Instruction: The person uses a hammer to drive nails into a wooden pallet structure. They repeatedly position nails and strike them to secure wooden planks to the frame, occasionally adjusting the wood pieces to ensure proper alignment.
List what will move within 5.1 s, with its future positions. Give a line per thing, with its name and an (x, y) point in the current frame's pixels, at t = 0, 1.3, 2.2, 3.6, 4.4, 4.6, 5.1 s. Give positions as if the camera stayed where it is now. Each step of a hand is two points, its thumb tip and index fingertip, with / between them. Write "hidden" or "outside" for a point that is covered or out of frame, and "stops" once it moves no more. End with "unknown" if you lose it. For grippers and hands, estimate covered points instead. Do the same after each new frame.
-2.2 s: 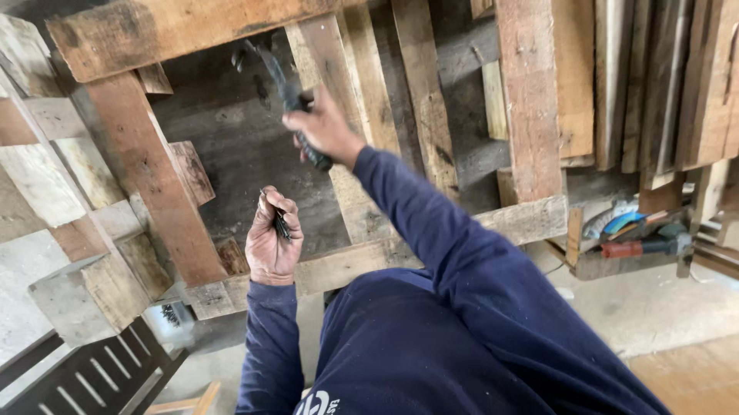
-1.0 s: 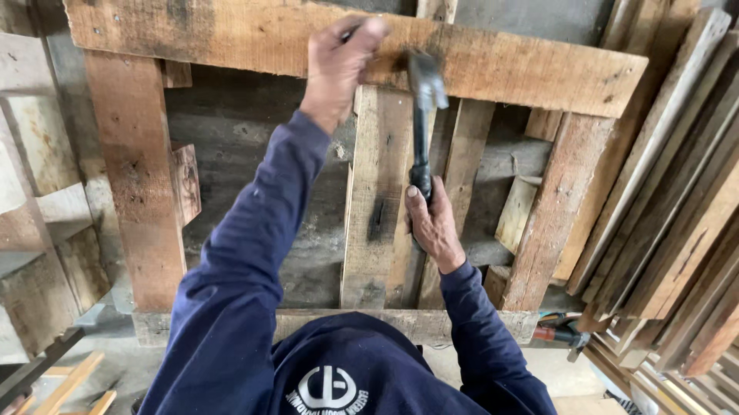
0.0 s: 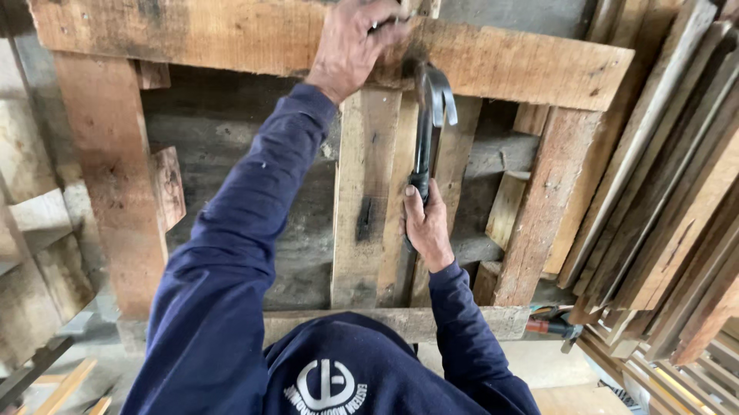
claw hammer with black grip: (424, 150) (736, 261) (499, 127) (641, 279) (419, 135) (420, 141) (614, 170)
handful of dark nails: (379, 23) outside outside (279, 12) (287, 2) (376, 26) (571, 78)
left hand: (408, 30)/(401, 22) outside outside outside/(289, 9) outside/(300, 7) (273, 0)/outside (596, 85)/(590, 80)
right hand: (413, 190)/(409, 189) (455, 183)/(450, 168) (439, 190)/(445, 173) (527, 209)/(510, 195) (417, 184)/(415, 187) (424, 187)/(419, 185) (595, 201)/(580, 207)

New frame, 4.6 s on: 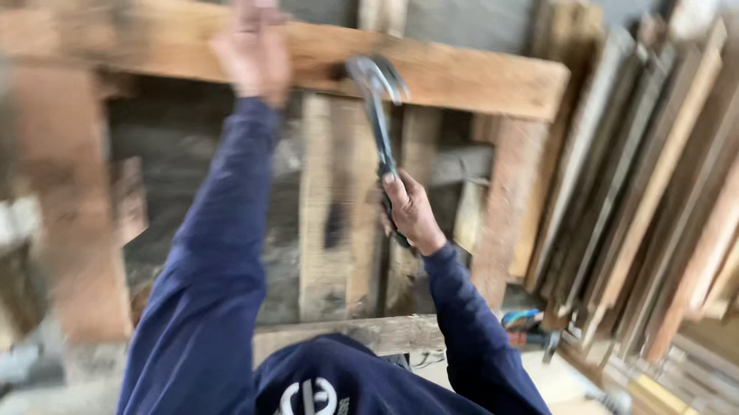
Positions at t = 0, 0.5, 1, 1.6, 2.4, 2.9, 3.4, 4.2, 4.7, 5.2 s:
claw hammer with black grip: (382, 144) (560, 168) (565, 177) outside (561, 169) (552, 166) (529, 169) (533, 169) (558, 160) (554, 164)
handful of dark nails: (334, 36) (513, 85) (547, 85) (527, 81) (516, 49) (495, 96) (488, 126) (512, 155) (538, 92) (526, 69)
left hand: (236, 12)/(257, 8) (535, 90)/(531, 87) (564, 101)/(560, 95) (540, 81)/(543, 81) (522, 41)/(523, 39) (499, 78)/(507, 70) (488, 106)/(493, 117) (506, 137)/(504, 143) (547, 72)/(550, 77) (554, 75)/(547, 75)
right hand: (388, 187)/(384, 188) (547, 196)/(534, 204) (556, 211)/(544, 216) (670, 240)/(647, 237) (564, 197)/(550, 201) (548, 195)/(537, 203) (520, 202)/(511, 203) (525, 201)/(515, 201) (551, 188)/(539, 194) (547, 199)/(538, 205)

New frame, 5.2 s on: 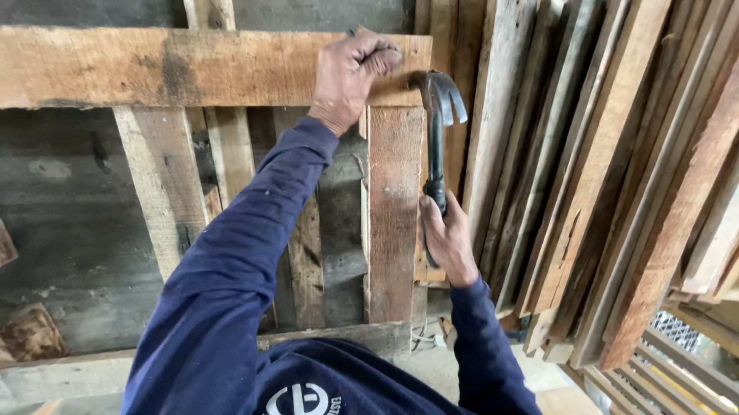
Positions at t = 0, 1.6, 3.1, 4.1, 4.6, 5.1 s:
claw hammer with black grip: (435, 159) (613, 256) outside outside outside outside
handful of dark nails: (364, 48) hidden (108, 383) (150, 364) hidden hidden
right hand: (425, 203)/(424, 208) (525, 276)/(497, 244) outside outside outside outside

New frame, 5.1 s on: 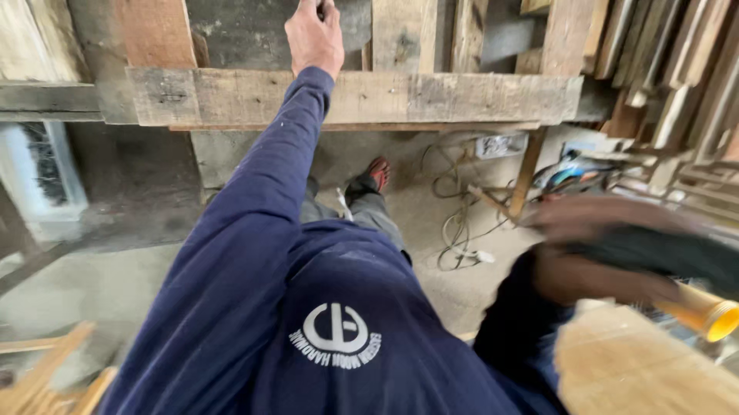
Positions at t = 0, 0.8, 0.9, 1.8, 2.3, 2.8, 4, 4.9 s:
claw hammer with black grip: (676, 254) (518, 151) (570, 153) (562, 148) (577, 153) (610, 135) outside (607, 138)
handful of dark nails: hidden (438, 51) (480, 61) (592, 84) (583, 61) (586, 61) (577, 35) (564, 76)
left hand: outside/(325, 2) (436, 24)/(450, 22) (476, 36)/(492, 36) (609, 54)/(597, 68) (602, 62)/(602, 64) (602, 79)/(606, 72) (598, 50)/(594, 44) (586, 88)/(582, 79)
right hand: (626, 280)/(590, 225) (491, 187)/(489, 184) (525, 187)/(523, 184) (552, 172)/(546, 177) (569, 175)/(562, 180) (608, 163)/(595, 171) outside/(706, 164) (593, 173)/(580, 181)

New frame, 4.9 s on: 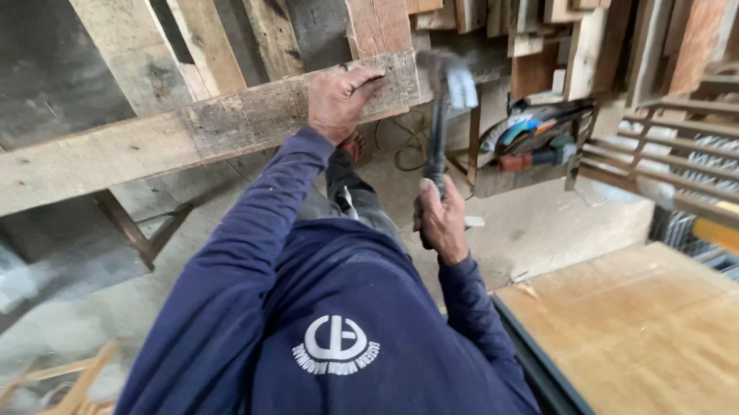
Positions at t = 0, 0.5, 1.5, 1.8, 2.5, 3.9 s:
claw hammer with black grip: (439, 138) (553, 169) (541, 166) (395, 156) (189, 193) outside
handful of dark nails: (352, 78) (341, 62) (288, 10) (291, 79) (46, 239) hidden
left hand: (383, 87)/(380, 76) (350, 56)/(359, 46) (291, 5)/outside (285, 52)/(292, 55) (14, 228)/(28, 211) outside
right hand: (424, 186)/(421, 193) (479, 213)/(469, 216) (471, 209)/(467, 189) (386, 194)/(386, 195) (200, 240)/(207, 227) outside

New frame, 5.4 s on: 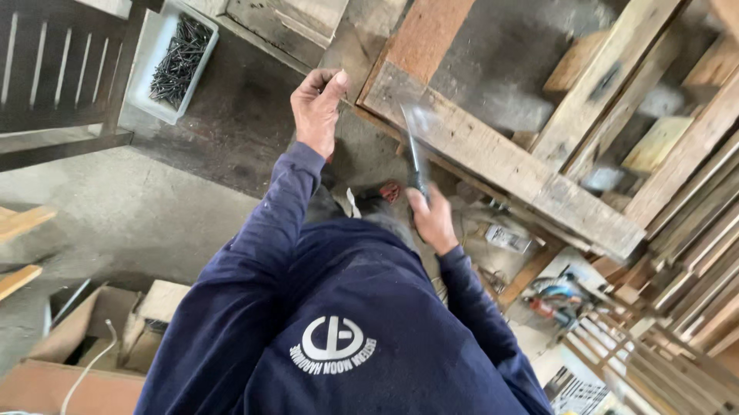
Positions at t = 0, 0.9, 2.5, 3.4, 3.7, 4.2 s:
claw hammer with black grip: (416, 161) (438, 170) (539, 154) (448, 164) (578, 198) (718, 208)
left hand: (345, 75)/(344, 79) (404, 88)/(402, 81) (366, 36)/(361, 40) (331, 48)/(339, 46) (429, 105)/(425, 102) (577, 180)/(577, 174)
right hand: (432, 179)/(431, 175) (431, 200)/(423, 209) (521, 216)/(488, 196) (460, 204)/(462, 202) (576, 227)/(570, 226) (694, 238)/(696, 236)

